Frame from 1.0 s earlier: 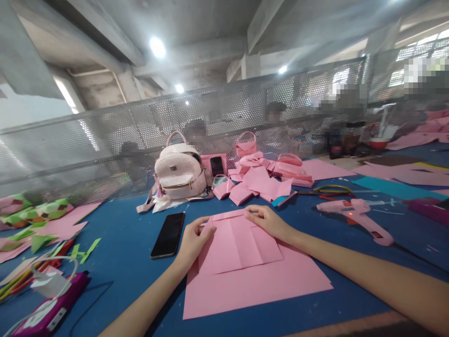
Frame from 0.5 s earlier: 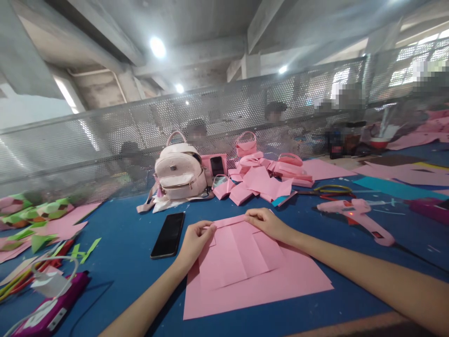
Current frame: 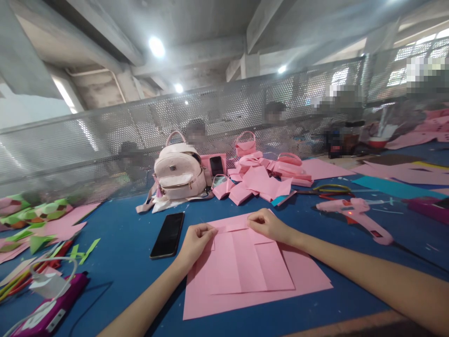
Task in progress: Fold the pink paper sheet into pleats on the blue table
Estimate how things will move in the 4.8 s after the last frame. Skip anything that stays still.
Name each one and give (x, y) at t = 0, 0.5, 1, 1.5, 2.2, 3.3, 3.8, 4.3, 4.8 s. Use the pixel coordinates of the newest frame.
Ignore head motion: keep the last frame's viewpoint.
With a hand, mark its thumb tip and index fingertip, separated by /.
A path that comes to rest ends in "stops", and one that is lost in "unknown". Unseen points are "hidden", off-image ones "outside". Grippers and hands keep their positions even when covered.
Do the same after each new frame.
creased pink paper sheet: (245, 255) (236, 245) (237, 246) (236, 244) (235, 244) (235, 244) (236, 246) (233, 241) (232, 236)
left hand: (217, 228)/(216, 232) (210, 220)/(212, 228) (210, 222)/(210, 224) (210, 219)/(208, 233) (210, 218)/(206, 235) (211, 221)/(211, 231) (213, 224)/(212, 231) (213, 224)/(210, 232) (215, 225)/(213, 229)
right hand: (249, 224)/(264, 226) (244, 215)/(250, 224) (244, 216)/(249, 224) (245, 212)/(251, 222) (245, 212)/(250, 221) (245, 213)/(250, 222) (243, 219)/(251, 225) (243, 219)/(254, 223) (243, 218)/(256, 220)

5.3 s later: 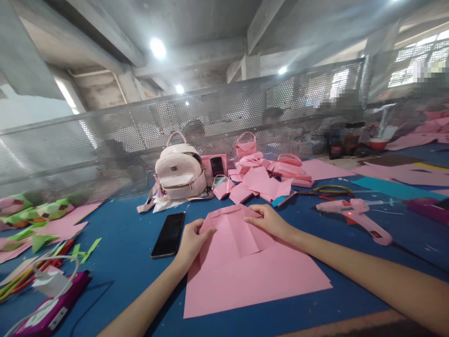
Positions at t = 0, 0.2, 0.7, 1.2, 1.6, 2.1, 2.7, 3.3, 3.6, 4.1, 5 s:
creased pink paper sheet: (232, 235) (233, 235) (234, 235) (235, 240) (235, 243) (236, 247) (235, 237) (237, 233) (236, 232) (235, 232) (229, 234)
left hand: (215, 226)/(212, 231) (215, 226)/(210, 234) (217, 225)/(215, 226) (210, 222)/(211, 231) (212, 222)/(211, 232) (211, 222)/(211, 229) (209, 221)/(209, 229) (209, 220)/(210, 227) (210, 219)/(213, 225) (213, 221)/(214, 216) (202, 217)/(203, 229)
right hand: (244, 217)/(257, 219) (244, 216)/(258, 219) (246, 210)/(255, 219) (245, 211)/(258, 219) (245, 212)/(256, 221) (243, 215)/(254, 224) (247, 208)/(257, 216) (248, 206)/(255, 214) (248, 205)/(255, 214) (247, 206)/(253, 215) (244, 218)/(240, 205)

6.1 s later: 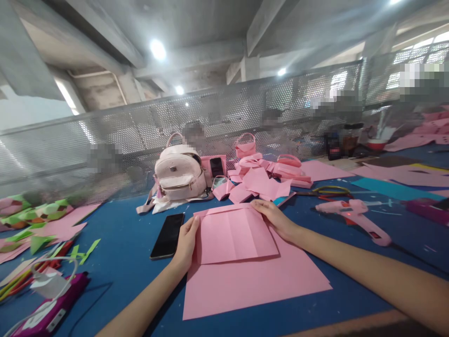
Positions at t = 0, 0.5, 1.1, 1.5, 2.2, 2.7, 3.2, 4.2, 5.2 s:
creased pink paper sheet: (232, 234) (232, 234) (234, 237) (235, 239) (234, 246) (235, 245) (236, 246) (237, 254) (235, 255)
left hand: (201, 216)/(207, 221) (203, 217)/(207, 218) (207, 225)/(211, 217) (209, 221)/(210, 215) (206, 218)/(208, 225) (203, 217)/(203, 228) (206, 220)/(207, 223) (211, 222)/(209, 223) (206, 221)/(209, 222)
right hand: (250, 203)/(250, 207) (251, 203)/(251, 207) (251, 210)/(246, 205) (249, 208)/(245, 205) (245, 213)/(244, 211) (245, 212)/(244, 213) (245, 210)/(246, 215) (243, 216)/(251, 224) (245, 214)/(255, 223)

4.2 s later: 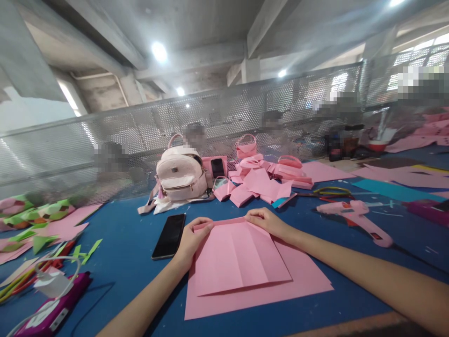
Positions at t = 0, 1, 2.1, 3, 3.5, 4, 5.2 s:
creased pink paper sheet: (239, 255) (236, 255) (237, 253) (236, 259) (236, 263) (238, 258) (282, 265)
left hand: (212, 223)/(211, 223) (208, 221)/(210, 222) (207, 221)/(210, 222) (209, 224)/(212, 227) (211, 226)/(212, 230) (216, 228)/(216, 227) (241, 260)/(249, 255)
right hand: (244, 217)/(252, 225) (246, 215)/(256, 224) (247, 215)/(248, 218) (248, 218)/(250, 219) (249, 221)/(250, 222) (247, 219)/(248, 220) (240, 234)/(238, 234)

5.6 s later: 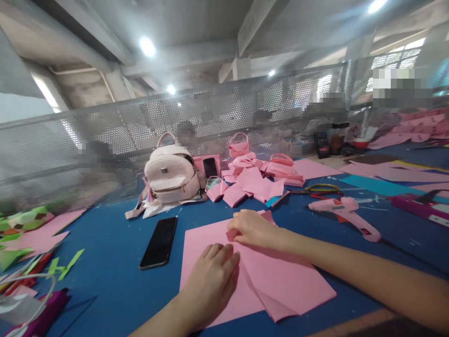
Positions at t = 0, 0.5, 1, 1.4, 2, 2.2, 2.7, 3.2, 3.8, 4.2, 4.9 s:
creased pink paper sheet: (277, 268) (276, 268) (276, 272) (264, 260) (250, 234) (245, 229) stops
left hand: (234, 267)/(244, 256) (233, 268)/(244, 260) (226, 241)/(223, 240) (224, 232)/(219, 243) (220, 231)/(221, 237) (219, 235)/(220, 236) (220, 228)/(224, 233) (219, 231)/(226, 232) (217, 228)/(221, 234) unknown
right hand: (237, 235)/(235, 240) (236, 236)/(234, 242) (229, 232)/(229, 238) (241, 252)/(234, 247) (245, 249)/(230, 238) (244, 240)/(230, 233) (243, 242)/(232, 239) unknown

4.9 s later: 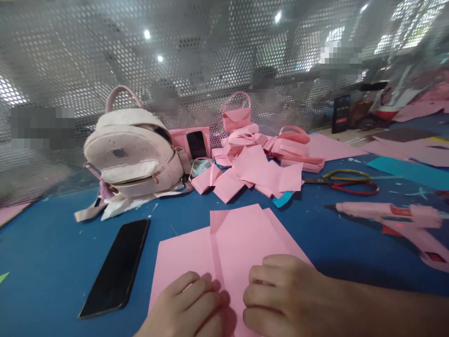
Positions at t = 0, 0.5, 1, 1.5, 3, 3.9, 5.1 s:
creased pink paper sheet: (246, 265) (242, 257) (234, 246) (232, 242) (230, 255) (216, 277) (243, 315)
left hand: (226, 304)/(227, 311) (217, 295)/(222, 303) (211, 288)/(217, 275) (208, 287)/(214, 284) (215, 284)/(214, 289) outside/(220, 295) outside/(235, 277)
right hand: outside/(260, 324) (262, 318)/(258, 312) (251, 277)/(242, 280) (239, 285)/(229, 285) (251, 283)/(238, 265) (240, 307)/(228, 254) (246, 291)/(228, 266)

